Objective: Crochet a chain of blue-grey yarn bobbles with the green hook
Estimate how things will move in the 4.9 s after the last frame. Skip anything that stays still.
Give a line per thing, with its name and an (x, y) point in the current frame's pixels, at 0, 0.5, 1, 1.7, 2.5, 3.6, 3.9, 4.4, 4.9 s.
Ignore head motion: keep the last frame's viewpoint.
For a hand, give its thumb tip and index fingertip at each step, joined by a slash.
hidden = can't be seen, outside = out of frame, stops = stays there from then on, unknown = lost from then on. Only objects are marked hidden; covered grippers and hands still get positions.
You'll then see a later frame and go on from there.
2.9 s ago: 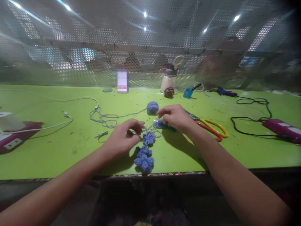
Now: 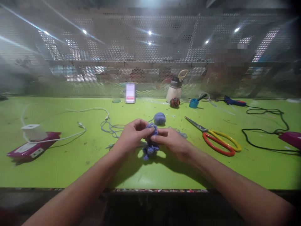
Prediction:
blue-grey crocheted flower chain: (151, 143) (156, 145) (157, 145) (155, 144) (153, 143) (148, 146) (139, 135) (138, 132) (145, 134)
left hand: (156, 129)/(150, 129) (154, 128)/(149, 129) (152, 126)/(149, 128) (151, 122)/(148, 127) (154, 132)/(154, 125) (157, 130)/(152, 128) (142, 120)/(139, 121) (134, 120)/(133, 120) (142, 126)/(142, 120)
right hand: (149, 138)/(147, 138) (151, 133)/(146, 141) (151, 136)/(149, 140) (153, 130)/(147, 139) (150, 134)/(150, 138) (157, 125)/(157, 130) (145, 139)/(143, 139) (139, 145)/(141, 142) (148, 140)/(150, 148)

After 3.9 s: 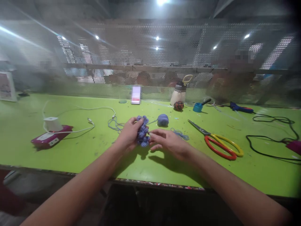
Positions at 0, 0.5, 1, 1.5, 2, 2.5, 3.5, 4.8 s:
blue-grey crocheted flower chain: (143, 132) (142, 130) (148, 131) (154, 141) (154, 143) (158, 143) (158, 143) (156, 136)
left hand: (146, 119)/(143, 120) (139, 119)/(138, 119) (146, 125)/(147, 119) (156, 129)/(153, 130) (157, 134)/(153, 133) (158, 131)/(154, 132) (159, 130)/(155, 134) (156, 128)/(152, 130)
right hand: (148, 136)/(147, 136) (142, 141)/(144, 139) (151, 136)/(153, 145) (160, 131)/(157, 132) (159, 133)/(157, 133) (161, 132)/(159, 133) (161, 131)/(159, 135) (161, 131)/(162, 136)

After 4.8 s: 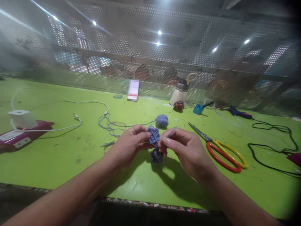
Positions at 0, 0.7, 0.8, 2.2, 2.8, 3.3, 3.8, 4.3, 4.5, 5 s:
blue-grey crocheted flower chain: (156, 145) (156, 145) (158, 145) (159, 148) (159, 148) (160, 147) (159, 147) (160, 154) (158, 153) (162, 159)
left hand: (155, 134)/(151, 135) (158, 134)/(153, 136) (159, 134)/(154, 136) (159, 139)/(154, 141) (160, 138)/(155, 141) (160, 137)/(155, 139) (159, 137)/(155, 139) (161, 141)/(156, 137) (160, 141)/(156, 138) (165, 146)/(164, 145)
right hand: (163, 139)/(163, 146) (168, 147)/(160, 145) (167, 141)/(161, 141) (161, 137)/(165, 143) (160, 137)/(162, 142) (161, 141)/(163, 146) (164, 138)/(165, 142) (170, 128)/(168, 132) (166, 133)/(163, 126) (178, 121)/(178, 113)

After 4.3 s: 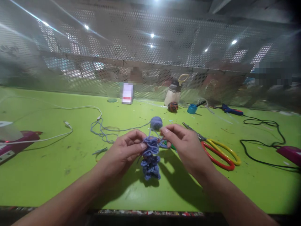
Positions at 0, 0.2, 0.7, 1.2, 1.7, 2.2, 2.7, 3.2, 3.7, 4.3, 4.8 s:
blue-grey crocheted flower chain: (151, 159) (150, 158) (154, 163) (156, 173) (156, 173) (151, 178) (157, 184) (148, 153) (138, 141) (139, 142) (141, 151)
left hand: (151, 145)/(147, 141) (151, 145)/(148, 142) (157, 149)/(156, 149) (157, 153)/(164, 149) (157, 153)/(163, 151) (158, 153)/(159, 154) (159, 154)/(162, 156) (144, 137)/(143, 137) (129, 128)/(129, 129) (144, 141)/(139, 126) (132, 139)/(131, 137)
right hand: (160, 131)/(159, 135) (156, 137)/(154, 129) (168, 124)/(168, 115) (167, 121)/(169, 113) (168, 122)/(170, 114) (168, 124)/(167, 116) (160, 131)/(158, 125) (154, 136)/(157, 145) (147, 150)/(147, 146) (149, 139)/(145, 138) (146, 145)/(143, 140)

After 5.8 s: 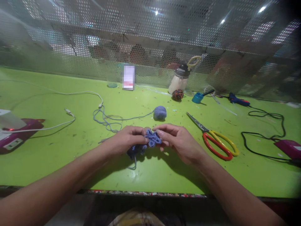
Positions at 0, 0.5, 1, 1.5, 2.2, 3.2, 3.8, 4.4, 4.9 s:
blue-grey crocheted flower chain: (145, 142) (146, 143) (147, 146) (147, 144) (146, 142) (143, 141) (148, 141) (146, 141) (142, 148)
left hand: (151, 141)/(150, 143) (152, 143)/(151, 144) (150, 147)/(150, 150) (153, 142)/(153, 142) (151, 143)/(148, 140) (153, 148)/(150, 137) (149, 147)/(147, 147) (150, 144)/(146, 143) (146, 148)/(144, 149)
right hand: (155, 132)/(153, 133) (156, 138)/(155, 133) (151, 141)/(152, 142) (154, 133)/(156, 138) (154, 131)/(156, 138) (153, 139)/(152, 132) (154, 140)/(154, 135) (152, 140)/(152, 134) (149, 149)/(145, 137)

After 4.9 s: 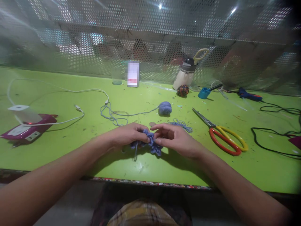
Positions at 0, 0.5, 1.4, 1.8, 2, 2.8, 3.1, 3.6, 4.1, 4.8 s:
blue-grey crocheted flower chain: (148, 141) (147, 140) (155, 153) (154, 154) (156, 154) (155, 156) (155, 154) (156, 154) (151, 154) (152, 155)
left hand: (152, 141)/(150, 142) (147, 144)/(145, 143) (146, 158)/(152, 146) (148, 158)/(148, 162) (152, 157)/(156, 152) (152, 158)/(154, 159) (153, 157)/(156, 151) (141, 159)/(145, 145) (140, 155)/(143, 150) (134, 157)/(140, 146)
right hand: (155, 143)/(151, 131) (153, 146)/(149, 130) (182, 148)/(177, 146) (167, 154)/(162, 151) (169, 154)/(162, 151) (172, 159)/(166, 158) (177, 159)/(172, 150) (180, 151)/(177, 151) (152, 157)/(151, 154) (155, 158)/(150, 154)

